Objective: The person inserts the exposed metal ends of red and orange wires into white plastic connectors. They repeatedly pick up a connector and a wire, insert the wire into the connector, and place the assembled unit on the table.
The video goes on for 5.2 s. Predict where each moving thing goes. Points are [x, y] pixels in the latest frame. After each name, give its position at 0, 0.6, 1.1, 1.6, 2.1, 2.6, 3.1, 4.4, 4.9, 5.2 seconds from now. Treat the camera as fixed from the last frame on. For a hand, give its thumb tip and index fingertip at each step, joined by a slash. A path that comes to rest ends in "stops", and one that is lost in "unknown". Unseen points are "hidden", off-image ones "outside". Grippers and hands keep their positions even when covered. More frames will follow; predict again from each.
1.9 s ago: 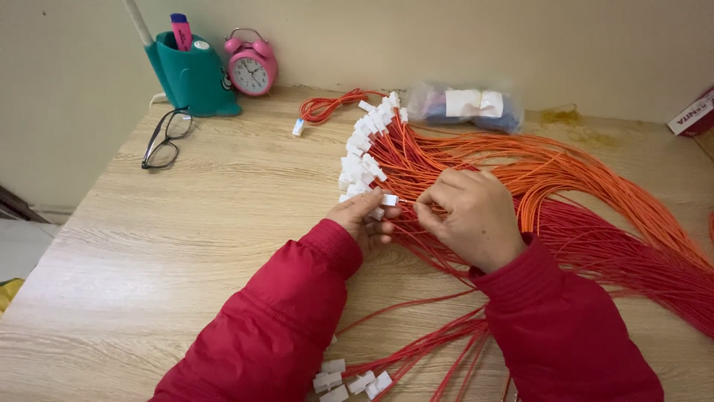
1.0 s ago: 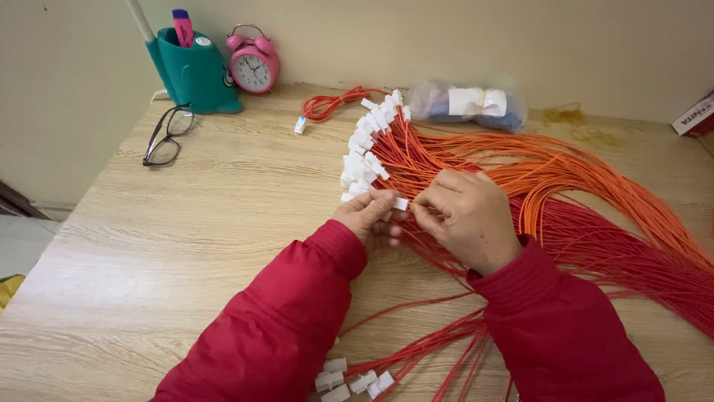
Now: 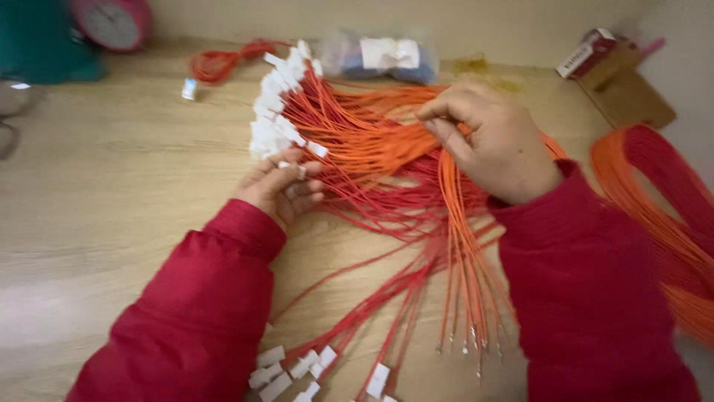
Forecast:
white connector with red wire: [293, 169] [296, 172] [299, 173] [290, 167] [297, 163] [295, 163] [289, 163] [306, 159] stops
orange wire with metal tip: hidden hidden [464, 229] [430, 161] [379, 151] [373, 146] [322, 166] [342, 158] stops
left hand: [301, 170]/[299, 155] [302, 171]/[300, 158] [304, 171]/[304, 159] [312, 173]/[304, 152] [313, 165]/[308, 145] [311, 167]/[303, 146] [306, 159]/[301, 147] [294, 157]/[300, 142] [294, 156]/[303, 145] [291, 151]/[306, 150]
right hand: [433, 120]/[421, 114] [468, 222]/[471, 220] [463, 226]/[475, 228] [434, 160]/[424, 140] [384, 141]/[388, 131] [376, 147]/[384, 127] [328, 168]/[322, 167] [352, 160]/[352, 161] [355, 158]/[355, 160] [351, 164]/[354, 164]

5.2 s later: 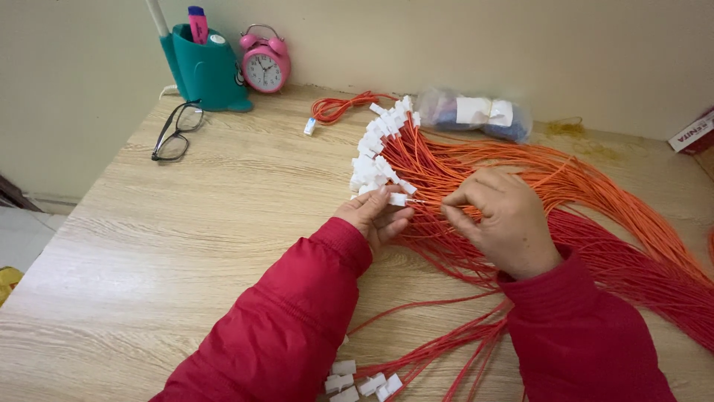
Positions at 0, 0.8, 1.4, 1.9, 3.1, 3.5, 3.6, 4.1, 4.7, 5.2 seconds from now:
white connector with red wire: [398, 199] [401, 204] [400, 204] [405, 209] [408, 185] stops
orange wire with metal tip: [437, 202] [433, 206] [428, 206] [423, 207] hidden hidden hidden hidden hidden hidden
bunch of metal-tipped orange wires: [540, 225] [540, 225] [540, 225] [540, 225] [540, 225] [540, 225] [546, 313] [521, 308] stops
left hand: [387, 187]/[398, 188] [393, 190]/[404, 194] [392, 191]/[401, 194] [398, 194]/[405, 199] [386, 189]/[401, 198] [392, 196]/[404, 199] [392, 198]/[403, 201] [395, 200]/[406, 202] stops
right hand: [445, 206]/[448, 207] [441, 205]/[445, 209] [436, 208]/[438, 210] [427, 211]/[428, 210] [554, 232]/[549, 223] [566, 325]/[568, 313] [545, 320]/[555, 310] [534, 330]/[520, 315] [504, 370]/[486, 358] [506, 361]/[501, 353]

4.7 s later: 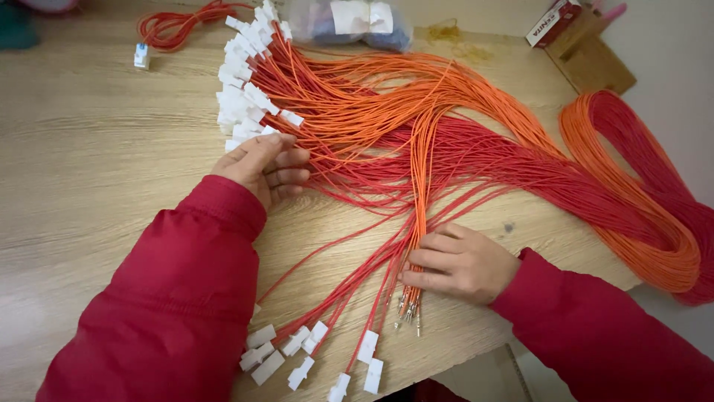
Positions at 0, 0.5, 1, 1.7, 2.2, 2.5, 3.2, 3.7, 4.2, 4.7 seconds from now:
white connector with red wire: [255, 309] [255, 309] [255, 309] [245, 313] [246, 309] [250, 294] [231, 144] [254, 142] [275, 130] [268, 127]
orange wire with metal tip: hidden hidden hidden [412, 188] [418, 185] [375, 158] [344, 120] [328, 122] [310, 117] [317, 120]
bunch of metal-tipped orange wires: [419, 229] [420, 228] [416, 221] [423, 227] [426, 226] [420, 279] stops
left hand: [278, 140]/[292, 140] [281, 141]/[293, 141] [285, 142]/[295, 141] [284, 338]/[275, 283] [263, 314]/[258, 299] [257, 302]/[261, 288] [233, 142]/[219, 136] [251, 128]/[254, 130] [263, 126]/[264, 117] [252, 121]/[259, 114]
right hand: [419, 284]/[402, 278] [420, 275]/[415, 268] [426, 267]/[413, 261] [417, 208]/[405, 195] [427, 193]/[417, 182] [390, 156]/[384, 151] [360, 119]/[343, 118] [338, 129]/[331, 126] [314, 122]/[309, 117] [327, 121]/[321, 117]

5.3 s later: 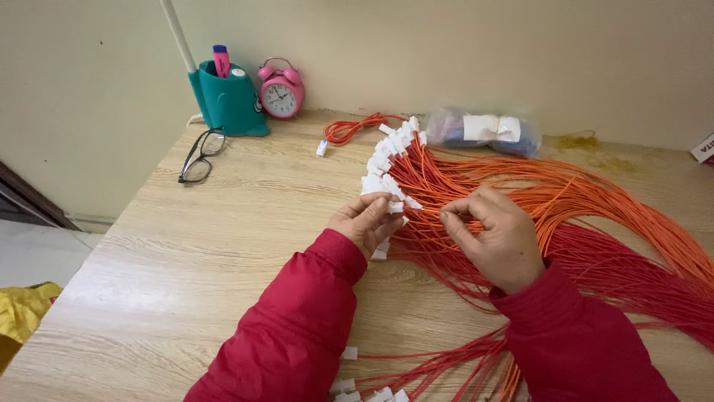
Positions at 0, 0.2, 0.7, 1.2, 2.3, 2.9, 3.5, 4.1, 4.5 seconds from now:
white connector with red wire: [395, 207] [396, 209] [397, 211] [399, 212] [405, 217] stops
left hand: [385, 201]/[388, 196] [389, 204]/[389, 194] [393, 211]/[391, 194] [393, 213]/[390, 197] [397, 216]/[397, 199] [399, 216]/[398, 199] [401, 219]/[397, 201] stops
right hand: [445, 213]/[444, 211] [443, 213]/[443, 210] [444, 214]/[443, 214] [443, 214]/[446, 213] [439, 219]/[441, 221] [439, 218]/[441, 222] [436, 221]/[438, 222] [436, 222]/[441, 225] [441, 224]/[443, 228]

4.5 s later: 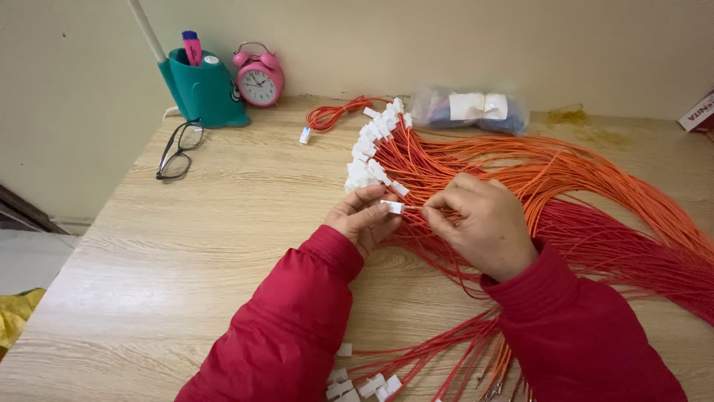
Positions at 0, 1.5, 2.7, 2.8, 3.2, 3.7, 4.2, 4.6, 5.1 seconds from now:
left hand: [388, 207]/[381, 190] [393, 210]/[393, 198] stops

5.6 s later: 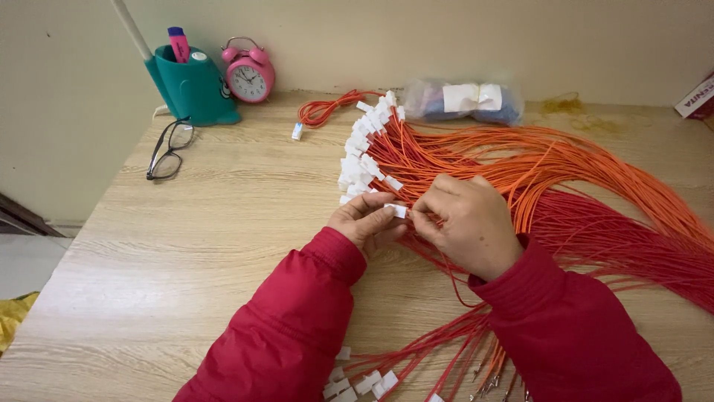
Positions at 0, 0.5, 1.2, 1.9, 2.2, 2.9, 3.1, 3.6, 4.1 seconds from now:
white connector with red wire: [396, 210] [370, 190] [377, 197] [379, 204] stops
white connector with red wire: [344, 353] [344, 353] [344, 353] [369, 202] stops
orange wire with metal tip: [412, 211] [401, 201] [400, 209] hidden hidden hidden hidden hidden hidden
orange wire with metal tip: hidden hidden hidden hidden hidden [500, 332] [498, 325] [435, 187] [400, 197]
left hand: [392, 210]/[391, 198] [365, 191]/[363, 180] [365, 188]/[363, 176] [370, 190]/[383, 185] [374, 199]/[380, 187] [373, 198]/[374, 190] [374, 199]/[374, 190] stops
right hand: [411, 209]/[421, 218] [416, 220]/[419, 217] [409, 356]/[410, 337] [430, 242]/[428, 238] [465, 239]/[460, 237] [500, 328]/[507, 323] [498, 323]/[505, 317] [442, 192]/[436, 187] [409, 199]/[402, 197]

